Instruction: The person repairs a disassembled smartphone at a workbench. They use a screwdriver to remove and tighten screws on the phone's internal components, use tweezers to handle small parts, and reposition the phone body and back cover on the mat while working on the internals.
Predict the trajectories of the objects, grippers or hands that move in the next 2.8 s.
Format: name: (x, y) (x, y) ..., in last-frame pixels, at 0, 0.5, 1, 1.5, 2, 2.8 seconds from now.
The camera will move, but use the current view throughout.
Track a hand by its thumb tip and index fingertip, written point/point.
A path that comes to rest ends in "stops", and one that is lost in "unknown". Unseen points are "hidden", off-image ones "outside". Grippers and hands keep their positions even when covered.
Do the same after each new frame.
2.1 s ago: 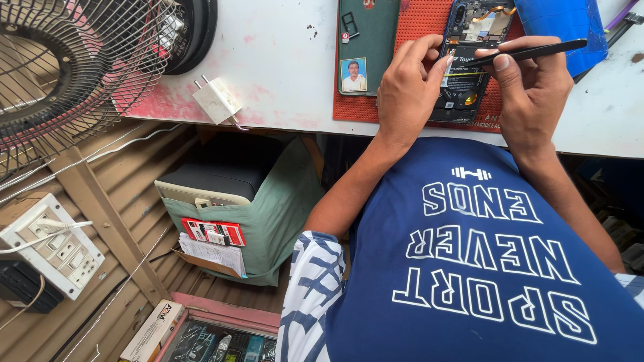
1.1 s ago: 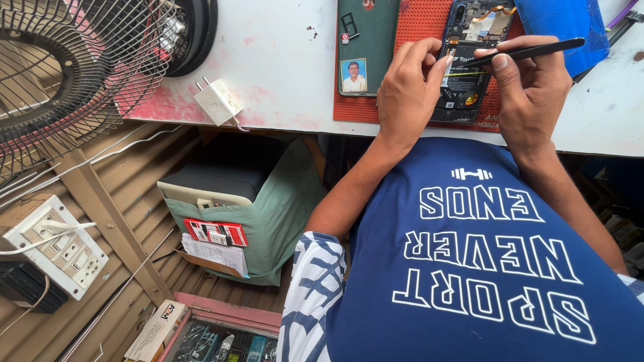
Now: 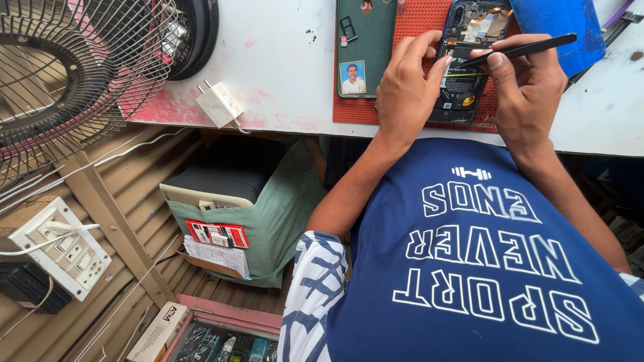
black tweezers: (517, 51) (479, 4) outside outside outside outside
opened smartphone body: (468, 63) outside outside outside stops
left hand: (452, 46)/(442, 18) outside outside outside outside unknown
right hand: (488, 40)/(494, 32) outside outside outside outside unknown

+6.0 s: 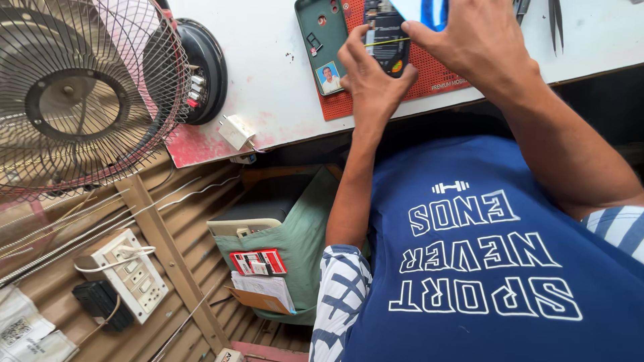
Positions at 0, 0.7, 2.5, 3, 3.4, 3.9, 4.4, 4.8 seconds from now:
opened smartphone body: (386, 34) (408, 167) outside (630, 316) (608, 272) (612, 259) (635, 263) outside
blue phone back cover: hidden hidden outside (629, 308) (606, 264) (610, 249) (624, 251) (634, 245)
left hand: (438, 36)/outside (446, 126)/(393, 77) outside (633, 285)/(627, 260) (594, 249)/(603, 241) (637, 274)/(556, 226) outside/(570, 242) outside/(592, 236)

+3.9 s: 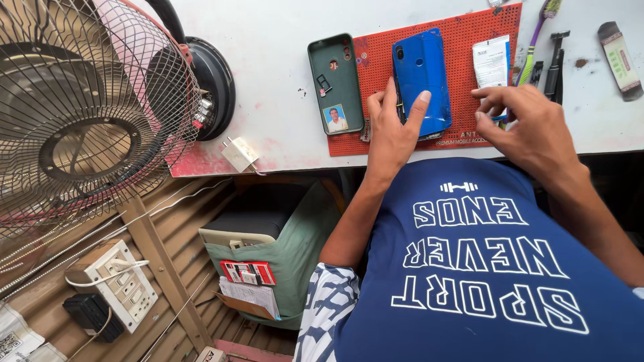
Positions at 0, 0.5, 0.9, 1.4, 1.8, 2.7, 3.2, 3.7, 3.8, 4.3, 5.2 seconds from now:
opened smartphone body: (421, 88) (437, 94) (446, 92) (547, 63) stops
blue phone back cover: (423, 82) (438, 89) (451, 87) (453, 83) (466, 73) (486, 117) (468, 114) (471, 100) (473, 98) (502, 73) (488, 77)
left hand: (427, 89)/(391, 71) (455, 112)/(400, 86) (467, 106)/(420, 82) (476, 91)/(432, 67) (496, 69)/(454, 46) (512, 132)/(466, 96) (486, 129)/(461, 95) (487, 118)/(462, 83) (489, 115)/(465, 80) (520, 95)/(490, 57) (505, 104)/(479, 68)
right hand: (458, 106)/(459, 91) (455, 108)/(463, 106) (471, 108)/(478, 110) (488, 122)/(494, 123) (482, 44)/(493, 38) (499, 108)/(499, 99) (516, 49)/(514, 43) (475, 70)/(477, 61) (471, 64)/(474, 56) outside (518, 3)/outside

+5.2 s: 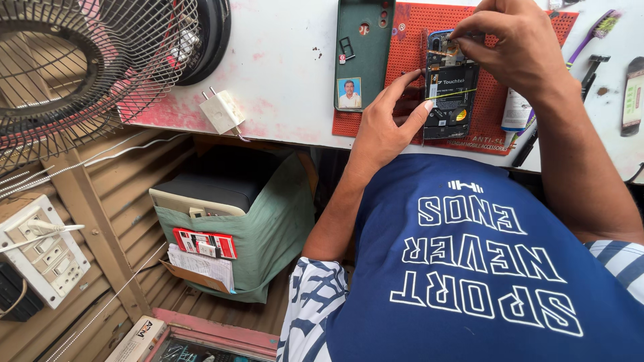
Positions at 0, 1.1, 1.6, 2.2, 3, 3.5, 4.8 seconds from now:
blue phone back cover: (424, 80) (444, 112) (508, 54) (539, 53) (497, 49) (490, 48) (499, 82)
black precision screwdriver: (590, 76) (590, 76) outside outside outside outside outside
left hand: (431, 104)/(419, 72) (448, 136)/(438, 100) (517, 83)/(499, 44) (548, 81)/(526, 42) (507, 78)/(486, 39) (501, 77)/(480, 38) (508, 112)/(486, 74)
right hand: (449, 31)/(442, 25) outside outside outside outside outside (593, 37)/outside

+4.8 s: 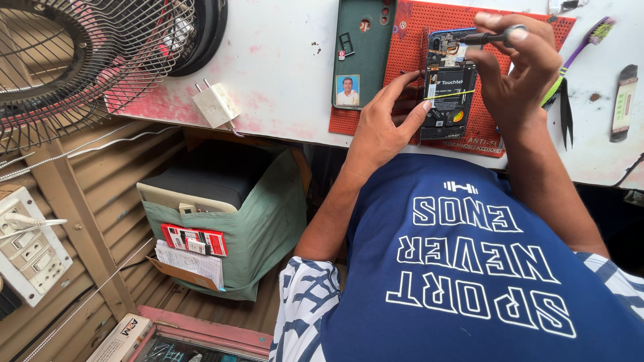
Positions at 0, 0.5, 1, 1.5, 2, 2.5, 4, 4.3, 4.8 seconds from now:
blue phone back cover: (424, 81) (434, 92) (448, 85) (448, 73) (452, 45) outside outside (517, 2) (450, 9)
black precision screwdriver: (485, 38) (481, 67) (503, 55) (512, 37) (579, 1) (528, 10) outside stops
left hand: (429, 105)/(417, 75) (438, 113)/(427, 82) (450, 107)/(437, 77) (451, 95)/(437, 65) (458, 75)/(440, 41) (461, 35)/(435, 2) (542, 41)/(512, 8) (504, 47)/(481, 12) (444, 55)/(425, 22)
right hand: (473, 50)/(514, 39) (472, 68)/(500, 63) (488, 56)/(521, 52) (499, 35)/(531, 33) (566, 2)/outside (518, 2)/outside outside outside/(642, 13) (572, 32)/(569, 41)

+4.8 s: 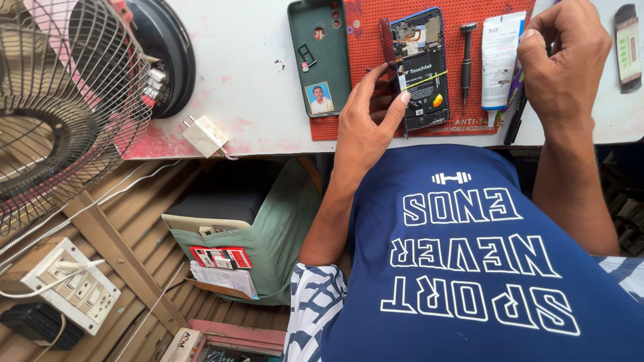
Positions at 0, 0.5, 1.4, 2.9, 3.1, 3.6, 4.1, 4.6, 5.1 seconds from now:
blue phone back cover: (392, 70) (360, 62) (313, 98) (249, 131) (234, 130) stops
left hand: (407, 94)/(386, 63) (374, 93)/(355, 63) (339, 131)/(323, 98) (269, 191)/(259, 170) (257, 191)/(247, 171) (234, 192)/(227, 180) (235, 194)/(228, 181) (192, 177)/(192, 172) (151, 172)/(159, 170)
right hand: (537, 37)/(538, 45) (505, 48)/(499, 56) (458, 97)/(458, 101) (403, 165)/(409, 165) (394, 170)/(401, 168) (381, 183)/(387, 180) (372, 188)/(377, 180) (370, 194)/(372, 184) (357, 201)/(352, 190)

